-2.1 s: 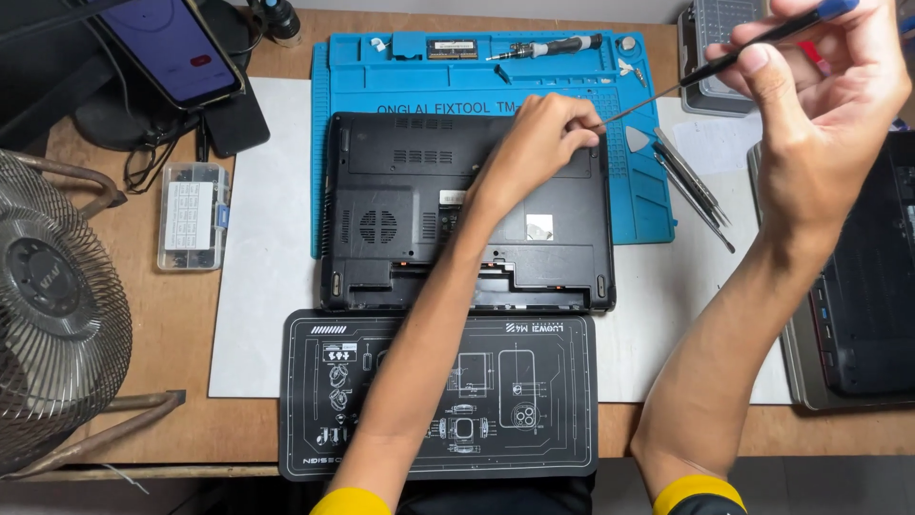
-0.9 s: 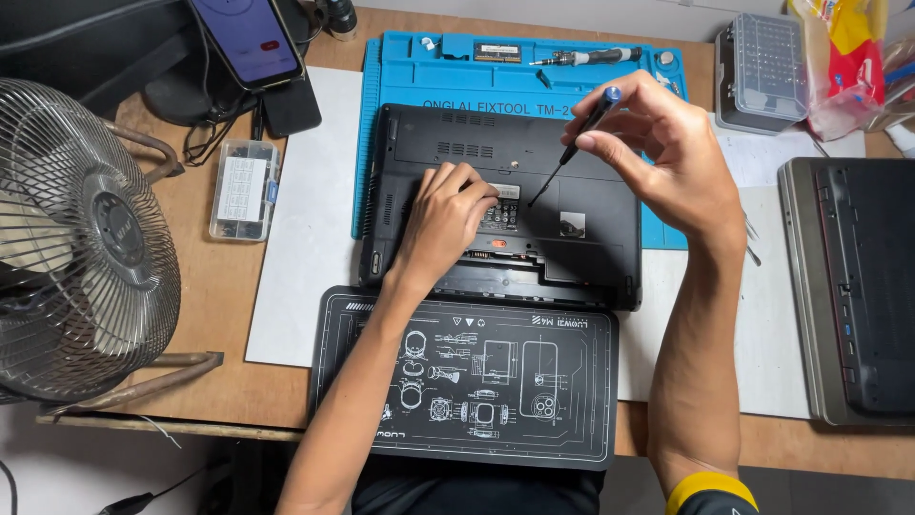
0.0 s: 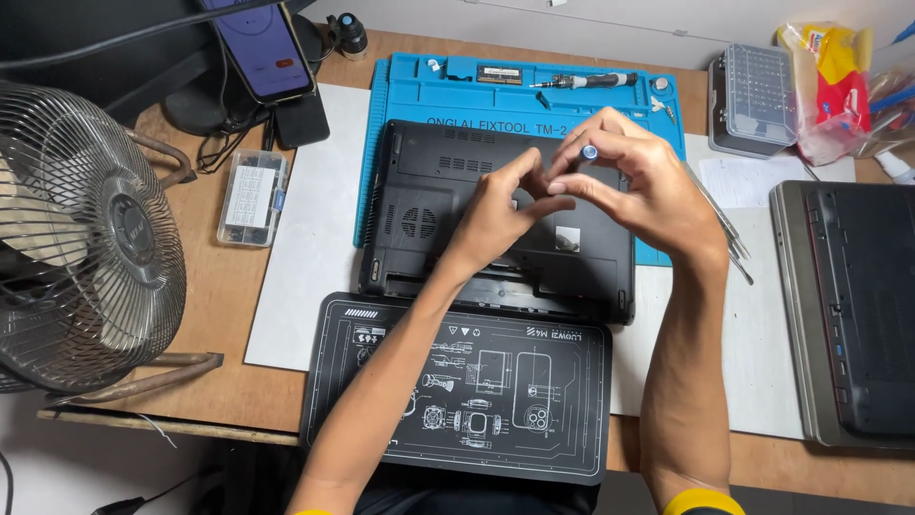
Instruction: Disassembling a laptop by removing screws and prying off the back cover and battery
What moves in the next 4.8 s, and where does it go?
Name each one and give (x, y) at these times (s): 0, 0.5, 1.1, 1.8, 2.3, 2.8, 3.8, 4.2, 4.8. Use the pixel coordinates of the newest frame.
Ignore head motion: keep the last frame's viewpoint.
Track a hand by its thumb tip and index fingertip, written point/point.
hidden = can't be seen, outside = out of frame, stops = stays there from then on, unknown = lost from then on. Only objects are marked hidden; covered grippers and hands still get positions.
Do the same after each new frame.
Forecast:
black screwdriver with blue cap: (578, 162) (574, 163) (559, 172) (561, 173) (571, 160) (597, 133) (565, 140) (498, 134) (362, 99)
left hand: (574, 204)/(533, 196) (573, 207)/(534, 186) (555, 192)/(565, 190) (561, 220)/(541, 198) (529, 219)/(533, 203) (511, 189)/(508, 198) (389, 145)/(398, 144) (382, 142)/(388, 133) (373, 152)/(385, 135)
right hand: (550, 185)/(551, 180) (555, 181)/(548, 174) (567, 172)/(557, 155) (552, 184)/(544, 181) (582, 158)/(579, 133) (613, 125)/(625, 101) (582, 132)/(612, 122) (515, 119)/(550, 73) (368, 86)/(388, 41)

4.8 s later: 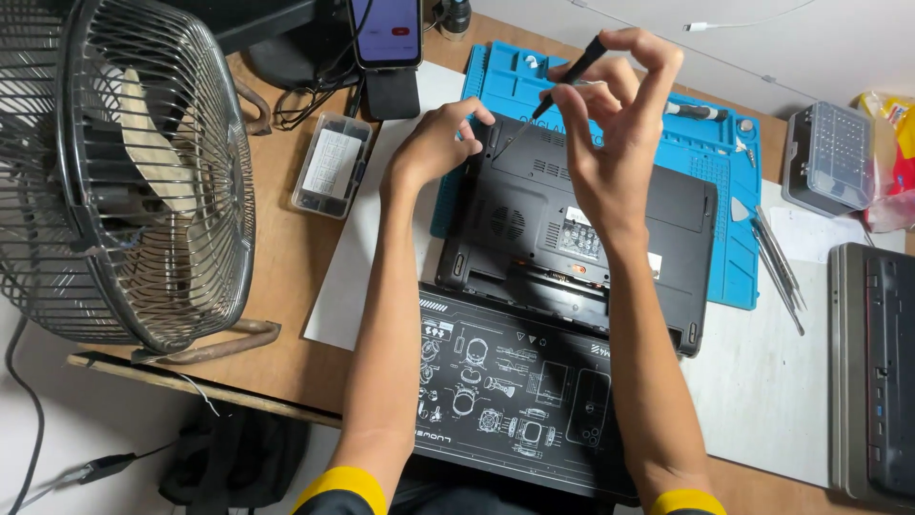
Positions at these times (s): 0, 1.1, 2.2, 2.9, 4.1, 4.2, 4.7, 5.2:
black screwdriver with blue cap: (550, 99) (535, 85) (545, 87) (539, 97) (745, 163) (746, 182) (709, 211) (711, 219)
left hand: (471, 142)/(486, 127) (514, 111)/(537, 111) (544, 122)/(512, 112) (522, 147)/(508, 125) (621, 203)/(629, 200) (618, 207)/(630, 203) (597, 204)/(607, 205) (570, 228)/(578, 219)
right hand: (556, 86)/(612, 48) (508, 88)/(548, 72) (527, 89)/(558, 75) (547, 85)/(565, 58) (773, 145)/(845, 134) (766, 167)/(827, 156) (696, 203)/(768, 194) (707, 200)/(767, 200)

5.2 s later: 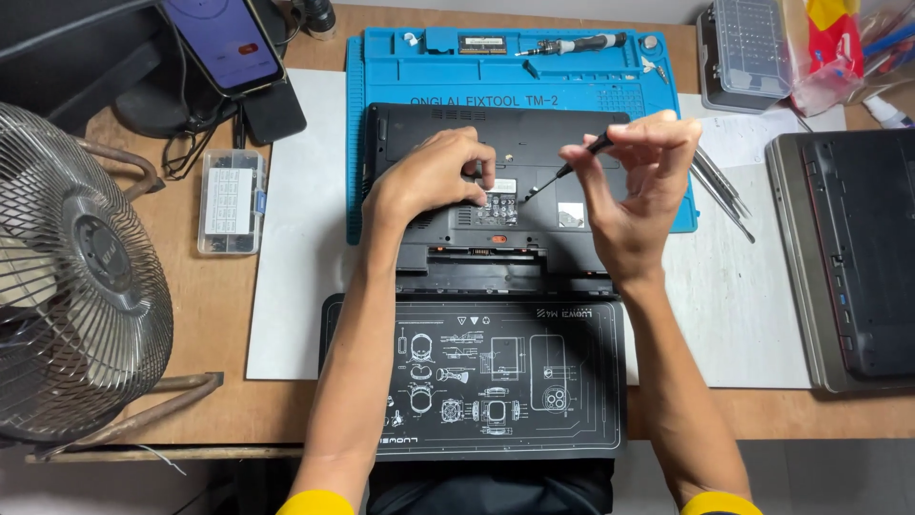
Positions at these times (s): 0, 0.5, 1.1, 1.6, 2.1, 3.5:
black screwdriver with blue cap: (575, 163) (580, 162) (631, 119) (666, 83) (663, 92) (717, 118)
left hand: (480, 203)/(484, 192) (490, 195)/(480, 199) (525, 154)/(525, 153) (517, 117)/(520, 105) (518, 118)/(521, 111) (465, 183)/(468, 178)
right hand: (567, 144)/(620, 130) (588, 148)/(630, 129) (667, 95)/(750, 80) (730, 64)/(835, 52) (726, 60)/(817, 77) (732, 84)/(790, 80)

